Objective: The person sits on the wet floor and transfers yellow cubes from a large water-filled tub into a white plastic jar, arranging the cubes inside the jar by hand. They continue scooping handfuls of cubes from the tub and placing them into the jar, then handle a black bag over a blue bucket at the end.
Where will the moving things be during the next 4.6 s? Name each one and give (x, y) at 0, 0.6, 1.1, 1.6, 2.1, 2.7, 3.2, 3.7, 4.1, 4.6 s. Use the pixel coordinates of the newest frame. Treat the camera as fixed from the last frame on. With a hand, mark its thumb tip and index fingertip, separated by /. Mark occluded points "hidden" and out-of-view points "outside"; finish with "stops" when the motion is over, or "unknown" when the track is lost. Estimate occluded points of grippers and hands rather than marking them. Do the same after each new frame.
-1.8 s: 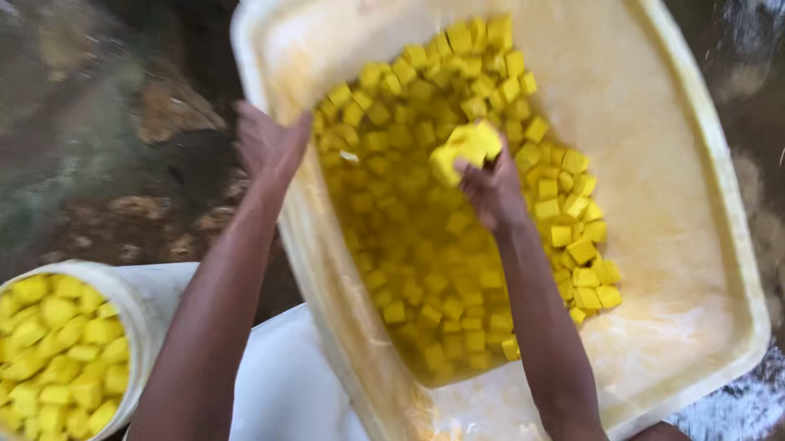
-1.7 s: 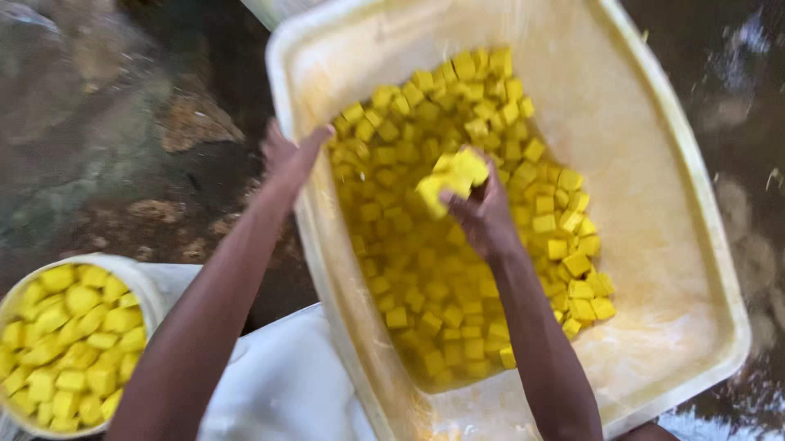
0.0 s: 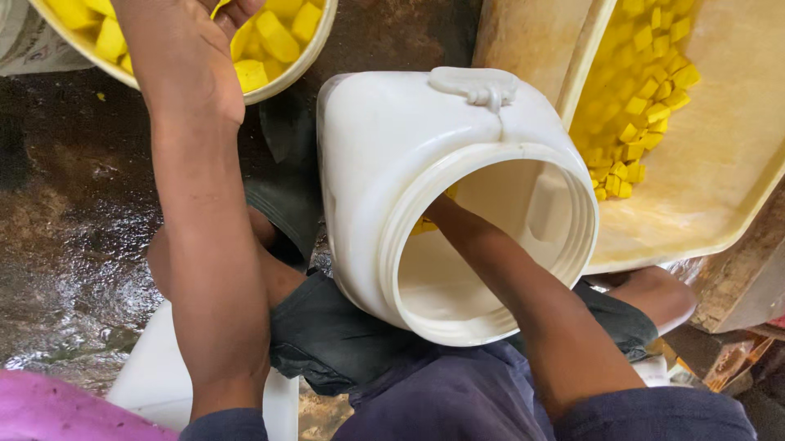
left hand: outside outside/(187, 32) outside/(183, 7) outside/(189, 9) outside/(187, 21) outside/(181, 23) outside/(188, 23) outside/(193, 6) outside outside

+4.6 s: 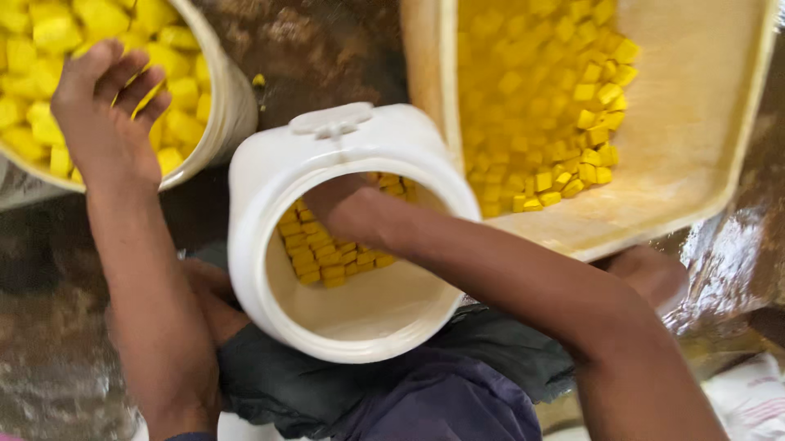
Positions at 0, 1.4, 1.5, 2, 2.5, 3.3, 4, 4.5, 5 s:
handful of yellow cubes: hidden outside outside outside outside (470, 22) (460, 35) (498, 45) (412, 143)
left hand: (98, 61)/(112, 54) outside outside outside outside outside outside outside (355, 73)/(437, 71)

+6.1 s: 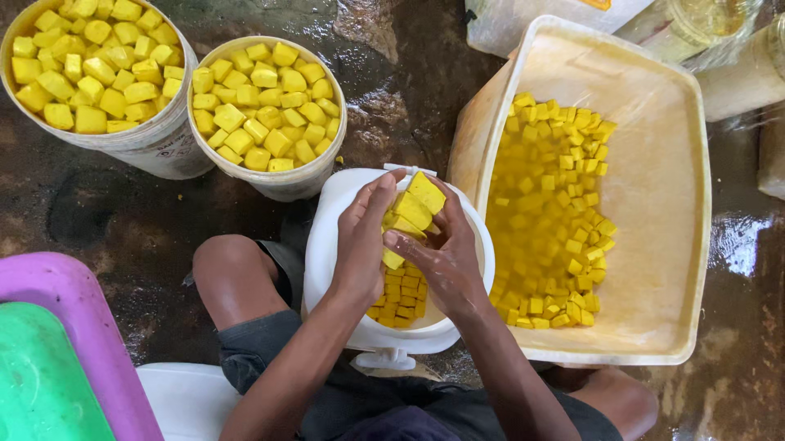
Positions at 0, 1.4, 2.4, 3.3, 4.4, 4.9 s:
left hand: (388, 183)/(405, 175) (315, 94)/(329, 106) (316, 99)/(330, 109) (312, 93)/(327, 103) (304, 94)/(316, 100) (299, 103)/(304, 99)
right hand: (389, 240)/(419, 180) (390, 263)/(393, 242) (374, 265)/(372, 248) (404, 252)/(405, 241) (396, 240)/(395, 231) (451, 289)/(442, 269)

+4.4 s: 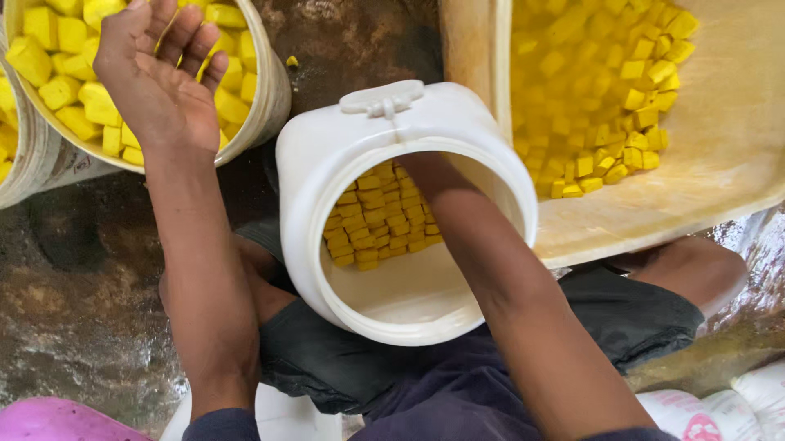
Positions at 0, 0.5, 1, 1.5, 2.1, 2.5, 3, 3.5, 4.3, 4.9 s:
left hand: (130, 18)/(165, 13) (134, 39)/(143, 20) outside outside outside outside outside outside outside outside
right hand: (390, 148)/(386, 135) (472, 247)/(453, 217) (593, 24)/(592, 17) outside outside outside outside outside outside outside

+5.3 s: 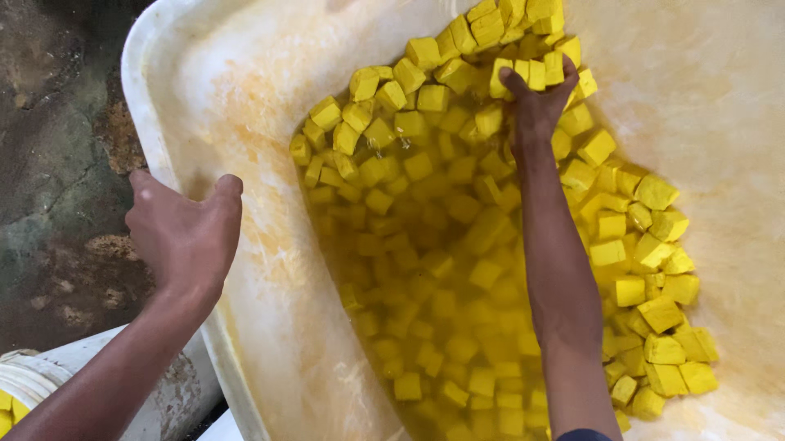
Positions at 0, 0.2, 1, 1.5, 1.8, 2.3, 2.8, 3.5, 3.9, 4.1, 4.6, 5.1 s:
handful of yellow cubes: (530, 72) (542, 73) (430, 86) (447, 81) (426, 72) (439, 75) (436, 79) (431, 85) (417, 125) (395, 232) outside outside
left hand: (228, 186)/(174, 183) (227, 189)/(178, 184) (240, 175)/(186, 177) (238, 154)/(199, 153) (231, 146)/(191, 151) (226, 151)/(186, 151) (226, 147)/(189, 145) (226, 146)/(176, 147) (248, 118)/(195, 130) (255, 131)/(179, 125) outside outside
right hand: (505, 70)/(560, 50) (516, 78)/(569, 51) (398, 103)/(437, 59) (412, 92)/(469, 56) (399, 89)/(443, 51) (421, 88)/(466, 56) (400, 95)/(417, 89) (424, 83)/(430, 72) (419, 126)/(432, 118) (372, 224)/(400, 182) outside unknown

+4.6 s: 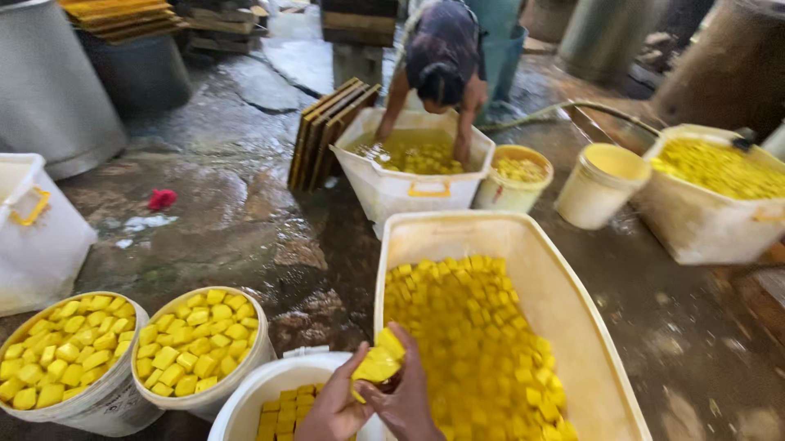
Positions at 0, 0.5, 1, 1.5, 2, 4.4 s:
handful of yellow cubes: (378, 361) (339, 423) (327, 425) (307, 394) (306, 368) hidden
left hand: (364, 346)/(387, 351) (323, 399)/(353, 397) (310, 410)/(326, 399) (283, 379)/(316, 373) (244, 361)/(274, 348) (227, 327)/(233, 329)
right hand: (360, 385)/(395, 330) outside/(341, 397) (316, 440)/(325, 387) (292, 429)/(317, 358) (281, 415)/(317, 331) outside

